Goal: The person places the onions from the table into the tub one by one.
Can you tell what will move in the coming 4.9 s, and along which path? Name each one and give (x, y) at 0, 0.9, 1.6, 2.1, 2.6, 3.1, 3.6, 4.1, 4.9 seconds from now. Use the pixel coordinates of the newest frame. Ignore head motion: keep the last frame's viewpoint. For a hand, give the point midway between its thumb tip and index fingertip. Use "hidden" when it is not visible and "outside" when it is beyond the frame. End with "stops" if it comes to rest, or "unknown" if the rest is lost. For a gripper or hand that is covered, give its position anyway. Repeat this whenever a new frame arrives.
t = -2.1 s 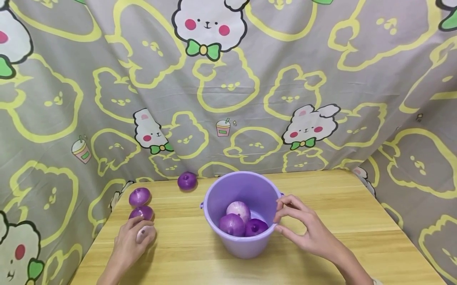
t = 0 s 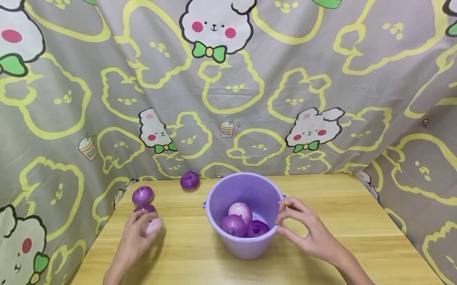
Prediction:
pale purple onion: (151, 226) (156, 217) (160, 210) (163, 206) (165, 202) (167, 199) (167, 197) (170, 193) (174, 188)
left hand: (156, 227) (161, 217) (165, 210) (168, 207) (171, 203) (173, 200) (173, 197) (176, 194) (180, 190)

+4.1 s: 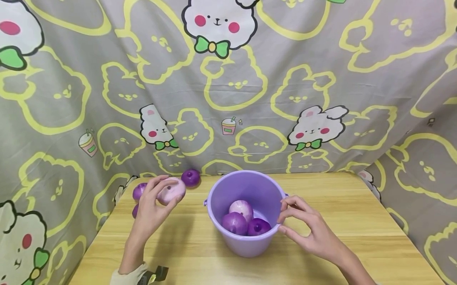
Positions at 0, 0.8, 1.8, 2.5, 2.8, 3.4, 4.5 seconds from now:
pale purple onion: (171, 191) (176, 186) (183, 182) (190, 181) (197, 181) (203, 183) (218, 188)
left hand: (177, 191) (182, 188) (190, 185) (197, 185) (203, 186) (209, 188) (223, 193)

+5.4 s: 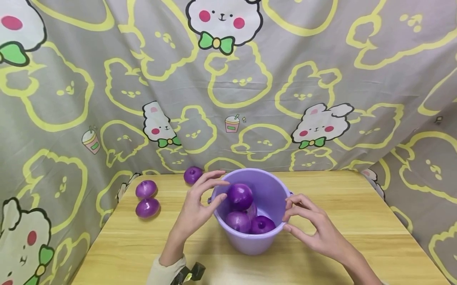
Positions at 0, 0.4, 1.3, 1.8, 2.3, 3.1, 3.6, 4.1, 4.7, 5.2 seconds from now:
pale purple onion: (240, 196) (263, 204) stops
left hand: (227, 191) (218, 187) (198, 180) (191, 179) (184, 179) (177, 180) (174, 182) (172, 183) (172, 187) (169, 190)

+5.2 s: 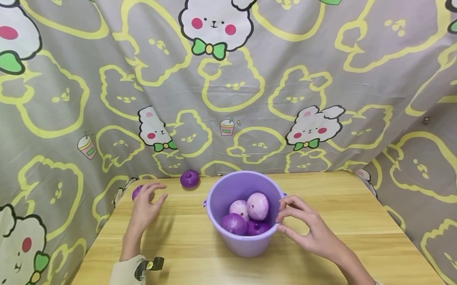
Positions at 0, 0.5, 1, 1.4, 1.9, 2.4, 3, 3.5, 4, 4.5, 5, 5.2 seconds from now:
dark purple onion: (139, 209) (139, 209) (139, 209) (139, 209) (150, 209) (150, 208) (151, 207) (151, 206) (149, 203) (149, 198) (149, 193) (148, 188)
left hand: (165, 194) (162, 196) (157, 198) (154, 202) (150, 205) (152, 208) (152, 209) (152, 207) (151, 202) (152, 198) (155, 192) (155, 188)

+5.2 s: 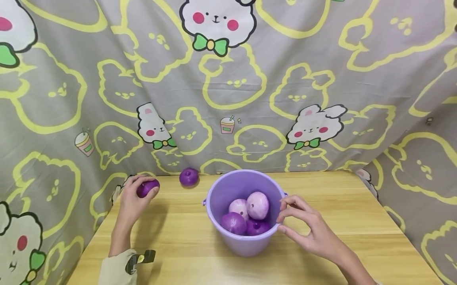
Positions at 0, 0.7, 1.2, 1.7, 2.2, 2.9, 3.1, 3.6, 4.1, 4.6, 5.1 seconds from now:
dark purple onion: (148, 188) (152, 183) (155, 180) (155, 178) (157, 177) (161, 176) (161, 176) (162, 176) (168, 177) (175, 178) (181, 180)
left hand: (154, 186) (157, 180) (160, 177) (160, 176) (163, 176) (166, 176) (167, 177) (167, 178) (174, 181) (180, 182) (186, 184)

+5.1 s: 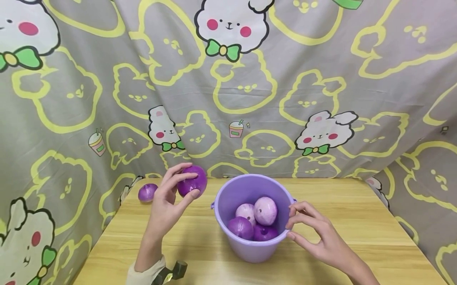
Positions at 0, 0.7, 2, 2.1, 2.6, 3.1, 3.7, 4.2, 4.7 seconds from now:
dark purple onion: (191, 181) (204, 185) (222, 192) (223, 192) (238, 210) (259, 232) stops
left hand: (197, 186) (209, 190) (229, 199) (230, 200) (234, 202) (230, 201) (212, 190) (205, 186) (203, 184)

